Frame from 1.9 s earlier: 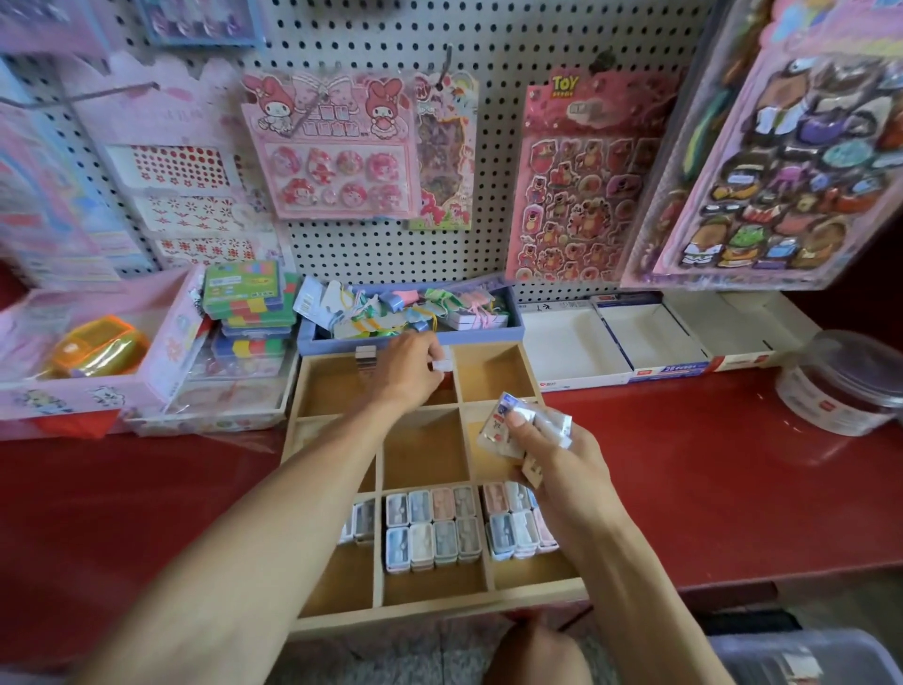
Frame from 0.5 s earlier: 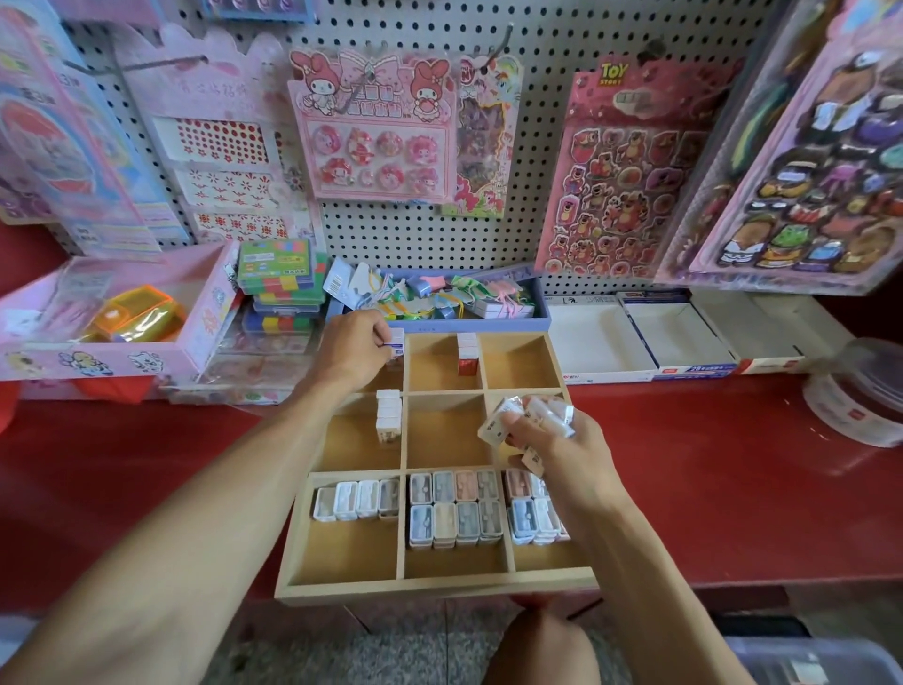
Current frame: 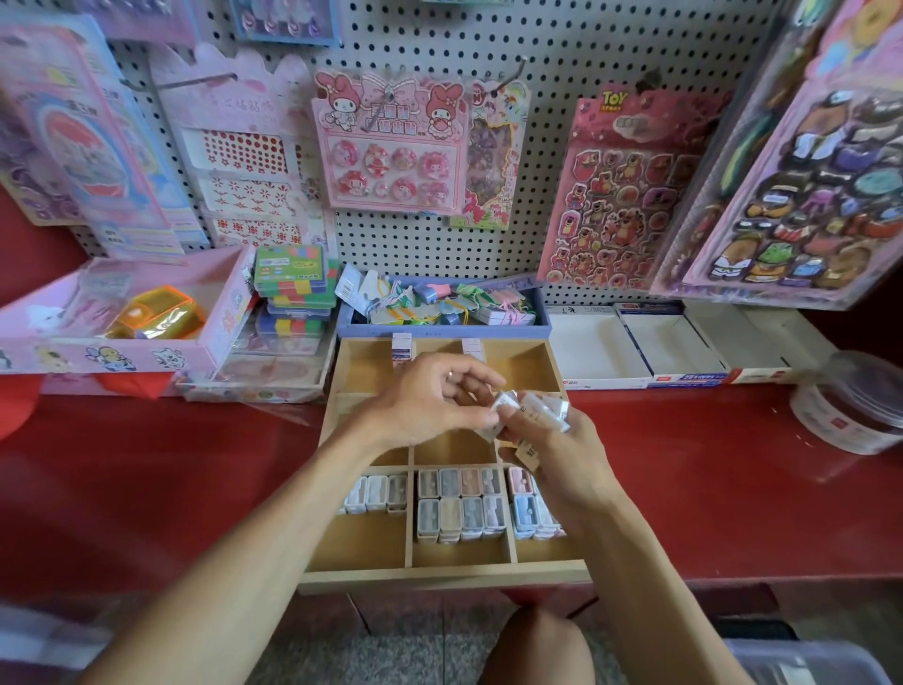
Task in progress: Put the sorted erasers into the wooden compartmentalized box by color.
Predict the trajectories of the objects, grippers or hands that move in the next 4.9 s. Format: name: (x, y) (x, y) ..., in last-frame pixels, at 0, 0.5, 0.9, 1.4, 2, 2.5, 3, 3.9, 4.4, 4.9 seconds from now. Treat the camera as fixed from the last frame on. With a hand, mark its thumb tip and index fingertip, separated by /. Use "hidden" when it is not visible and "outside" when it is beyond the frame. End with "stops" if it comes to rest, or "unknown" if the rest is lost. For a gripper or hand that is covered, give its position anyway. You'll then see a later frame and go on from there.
handful of assorted erasers: (528, 419) (573, 444) (564, 439) (570, 428) (596, 427) (584, 426) hidden hidden hidden hidden
white eraser: (504, 405) (475, 398) (477, 399) stops
red and cream eraser: hidden (559, 436) (543, 435) (515, 411) (473, 357) (475, 365) stops
tan eraser: (526, 453) (573, 480) (569, 469) (565, 455) (583, 426) (563, 425) (423, 445) (407, 437) (399, 433) (399, 433)
blue and white eraser: hidden hidden hidden hidden (616, 426) (607, 427) (543, 450) (503, 448) (424, 368) (396, 346)
left hand: (492, 417)/(502, 390) (477, 405)/(476, 393) (480, 403)/(485, 382) (498, 422)/(515, 400) (466, 368)/(471, 355) (483, 350)/(489, 348) (416, 441)/(432, 417) (440, 413)/(444, 409) (423, 369)/(434, 353) (391, 358)/(399, 346)
right hand: (501, 406)/(494, 406) (551, 424)/(542, 423) (534, 430)/(538, 424) (538, 421)/(531, 414) (579, 413)/(562, 418) (566, 421)/(561, 434) (533, 454)/(506, 442) (502, 462)/(496, 454) (580, 437)/(569, 428) (672, 457)/(661, 446)

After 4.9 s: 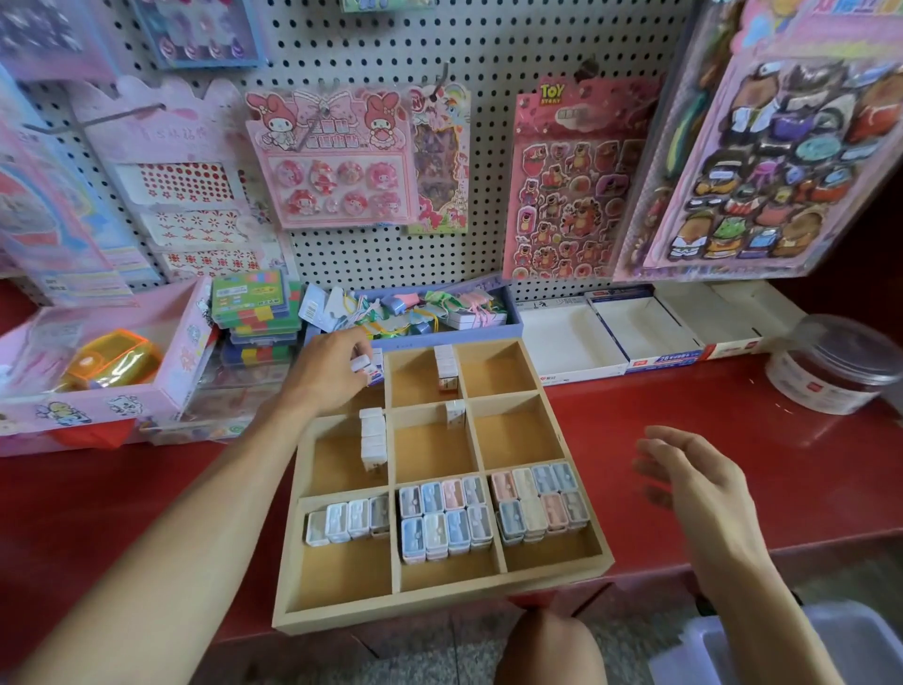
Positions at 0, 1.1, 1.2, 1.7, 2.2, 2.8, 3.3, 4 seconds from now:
left hand: (363, 376)/(368, 363) (453, 381)/(449, 374) (509, 408)/(510, 402) (806, 655)/(823, 674) outside outside stops
right hand: (651, 444)/(638, 434) (680, 448)/(670, 434) (730, 469)/(719, 454) outside outside outside outside outside

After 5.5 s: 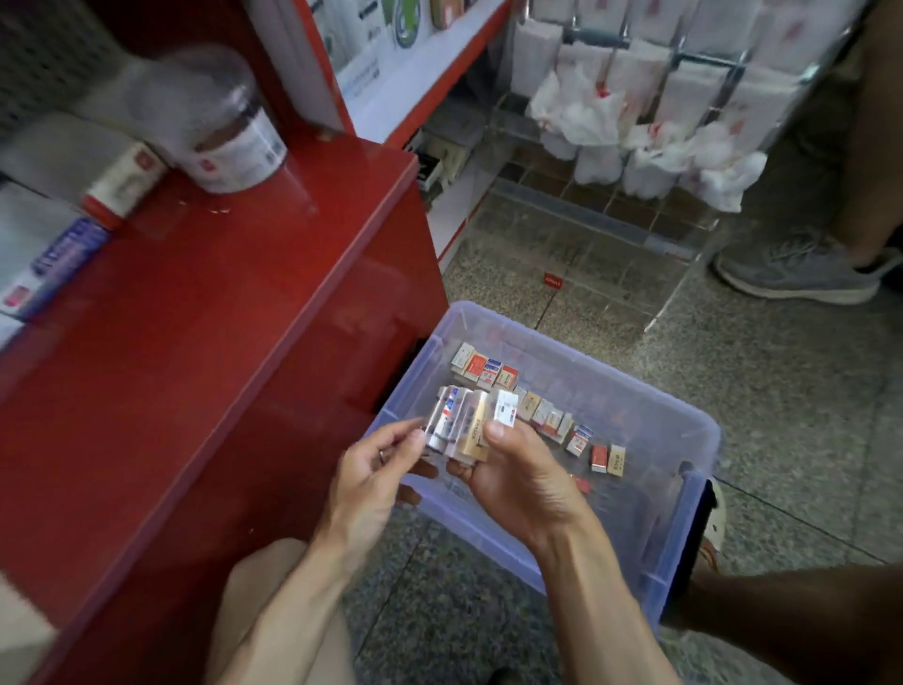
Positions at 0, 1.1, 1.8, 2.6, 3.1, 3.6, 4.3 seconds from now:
handful of assorted erasers: (470, 422) outside outside outside outside outside outside
left hand: (426, 431)/(432, 421) outside outside outside outside outside outside

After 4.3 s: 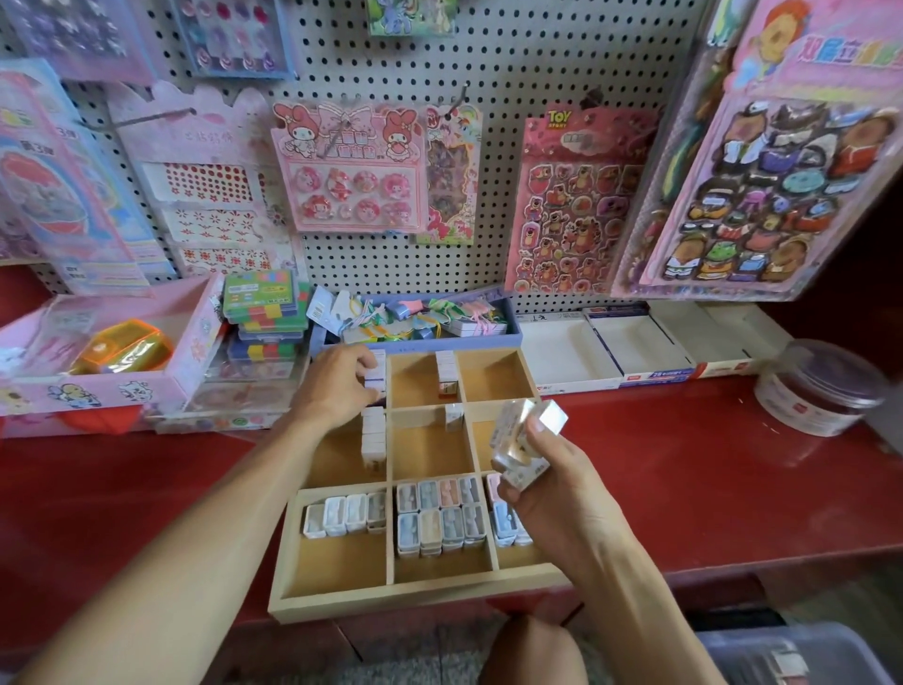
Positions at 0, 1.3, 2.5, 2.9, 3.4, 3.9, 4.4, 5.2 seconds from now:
handful of assorted erasers: (525, 439) (546, 467) (546, 462) (530, 454) (517, 452) (508, 455) (486, 459) hidden
blue and white eraser: hidden hidden (481, 449) (376, 376) (374, 387) stops
tan eraser: hidden (532, 459) (530, 452) (515, 448) (501, 443) (486, 451) (449, 472) (371, 458)
white eraser: hidden (569, 450) (564, 451) (547, 444) (532, 442) (522, 444) (484, 451) (486, 470)
left hand: (381, 394)/(374, 367) (448, 431)/(452, 416) (495, 453)/(482, 424) (376, 376)/(384, 364) (373, 396)/(379, 382) (377, 397)/(374, 389) (447, 460)/(461, 429) (380, 473)/(378, 456)
right hand: (523, 429)/(489, 415) (533, 454)/(507, 446) (527, 456)/(507, 449) (513, 444)/(505, 450) (498, 448)/(491, 450) (490, 451)/(491, 448) (456, 463)/(460, 465) (481, 473)/(484, 483)

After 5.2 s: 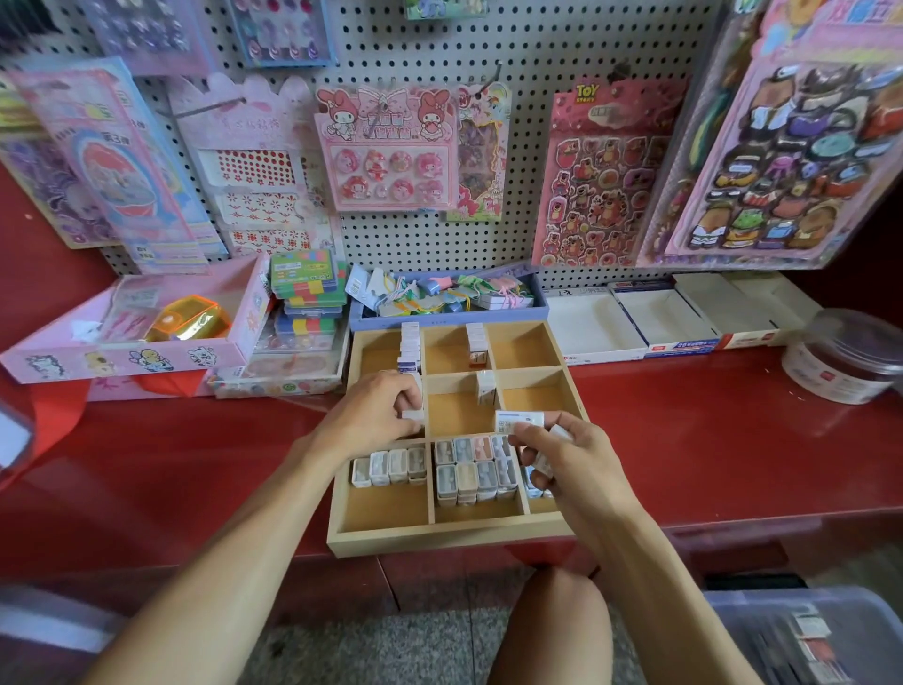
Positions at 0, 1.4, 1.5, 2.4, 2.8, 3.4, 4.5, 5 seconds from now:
white eraser: (519, 422) (546, 410) (540, 409) (490, 390) (488, 396) stops
left hand: (419, 431)/(418, 414) (544, 417)/(544, 397) (539, 411)/(538, 391) (496, 404)/(504, 374) (492, 403)/(497, 379) (601, 426)/(608, 421) outside outside/(748, 681)
right hand: (514, 426)/(516, 436) (546, 409)/(536, 404) (544, 412)/(536, 405) (663, 431)/(655, 426) (665, 429)/(656, 424) (814, 517)/(802, 506) outside outside

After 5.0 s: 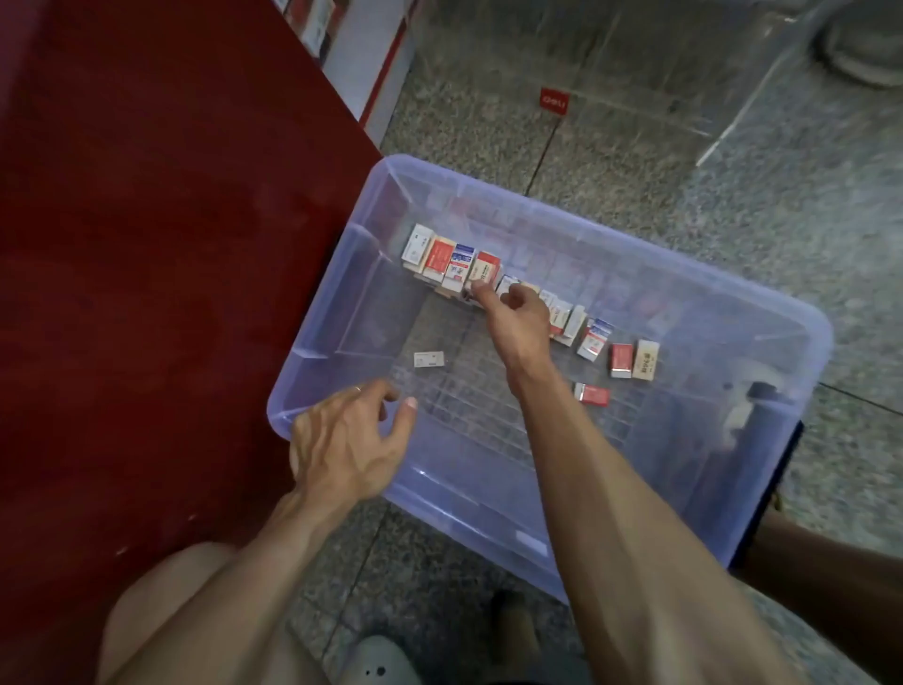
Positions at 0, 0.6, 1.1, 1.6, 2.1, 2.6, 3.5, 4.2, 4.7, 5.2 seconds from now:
handful of assorted erasers: (471, 271) (465, 271) (474, 267) (505, 326) (423, 498) hidden hidden hidden hidden hidden
left hand: (408, 395)/(395, 400) (411, 398)/(395, 396) (410, 399)/(395, 396) (408, 393)/(392, 396) (302, 430)/(325, 442) unknown
right hand: (473, 282)/(500, 290) (440, 280)/(461, 275) (445, 270)/(485, 264) (472, 331)/(503, 298) (360, 559)/(386, 419) unknown

